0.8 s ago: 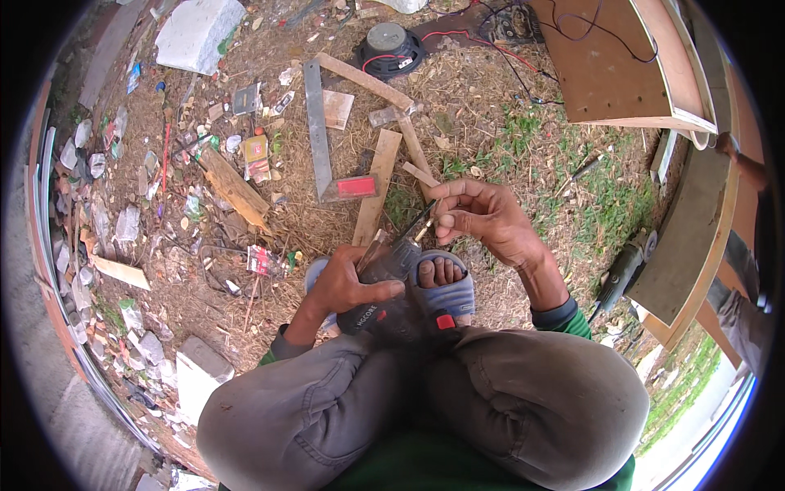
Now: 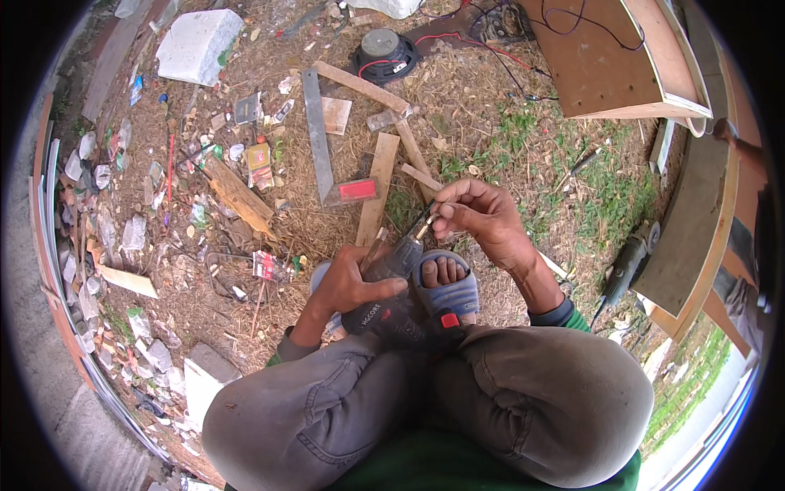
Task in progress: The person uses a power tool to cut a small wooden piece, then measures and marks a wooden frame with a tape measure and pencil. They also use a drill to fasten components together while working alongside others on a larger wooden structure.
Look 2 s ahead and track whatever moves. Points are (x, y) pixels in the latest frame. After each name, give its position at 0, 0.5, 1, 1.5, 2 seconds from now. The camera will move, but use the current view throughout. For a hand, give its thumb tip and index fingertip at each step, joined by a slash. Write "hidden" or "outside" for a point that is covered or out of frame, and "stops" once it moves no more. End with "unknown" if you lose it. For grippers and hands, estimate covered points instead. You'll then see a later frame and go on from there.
small brass-colored driver bit: (424, 228) (426, 229) (433, 229) (439, 237) (430, 239)
right hand: (447, 208)/(438, 200) (444, 208)/(439, 202) (457, 206)/(446, 202) (464, 223)/(451, 214) (448, 219)/(451, 223)

